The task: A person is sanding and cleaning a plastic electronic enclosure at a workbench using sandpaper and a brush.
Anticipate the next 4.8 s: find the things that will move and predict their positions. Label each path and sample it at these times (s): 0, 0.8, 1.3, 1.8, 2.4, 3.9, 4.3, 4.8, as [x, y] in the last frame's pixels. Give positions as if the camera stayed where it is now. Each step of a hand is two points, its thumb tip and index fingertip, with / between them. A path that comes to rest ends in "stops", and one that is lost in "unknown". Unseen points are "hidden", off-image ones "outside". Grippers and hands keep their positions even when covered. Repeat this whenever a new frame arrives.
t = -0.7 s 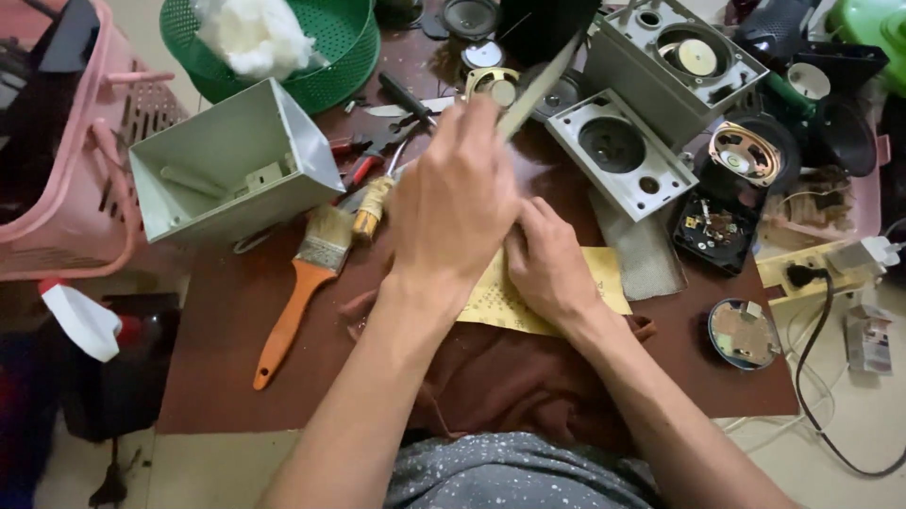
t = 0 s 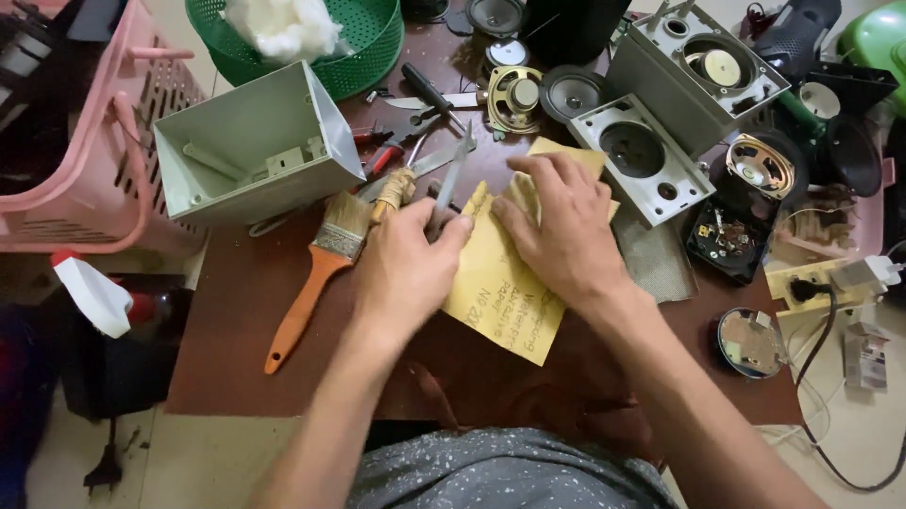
yellow sandpaper sheet: [524, 262] [542, 203] [534, 196] [535, 199] [529, 202] [540, 202] [537, 200] [525, 212]
knife with wooden handle: [443, 202] [455, 228] [447, 331] [459, 326] [461, 335] [449, 254] [445, 249] [415, 242]
small sandpaper scrap: hidden hidden hidden hidden hidden [486, 204] [471, 196] [439, 195]
left hand: [465, 220]/[461, 234] [463, 226]/[463, 238] [473, 231]/[477, 246] [482, 234]/[483, 252] [491, 273]/[472, 265] [489, 220]/[483, 230] [471, 208]/[464, 207] [448, 199]/[445, 203]
right hand: [499, 207]/[507, 165] [526, 196]/[541, 191] [517, 207]/[532, 190] [502, 209]/[525, 186] [502, 207]/[523, 185] [521, 191]/[538, 183] [520, 208]/[541, 189] [517, 220]/[540, 194]

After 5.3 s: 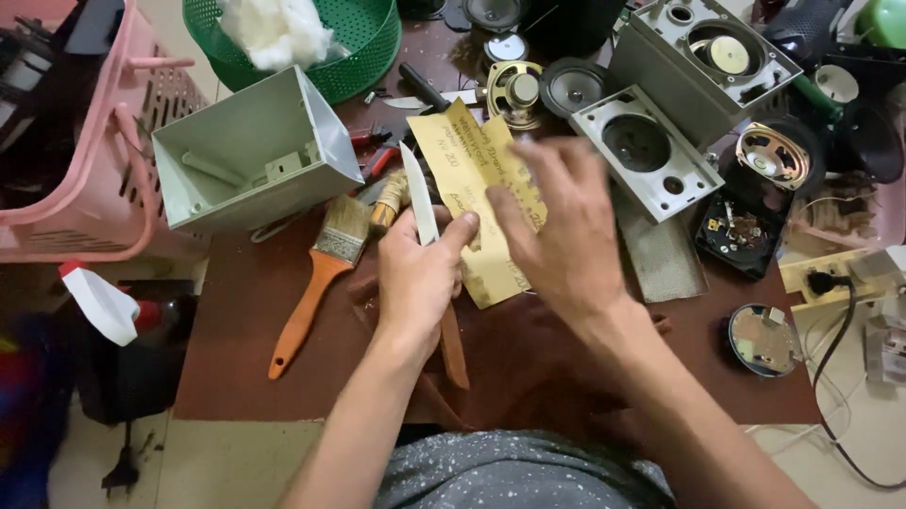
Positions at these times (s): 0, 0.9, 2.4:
yellow sandpaper sheet: [481, 198] [479, 152] [394, 32]
knife with wooden handle: [435, 262] [437, 269] [411, 99]
small sandpaper scrap: [469, 235] hidden [550, 215]
left hand: [472, 215]/[464, 222] [486, 228]/[471, 241] [422, 10]/[411, 34]
right hand: [493, 189]/[511, 148] [540, 179]/[536, 185] [562, 211]/[549, 228]

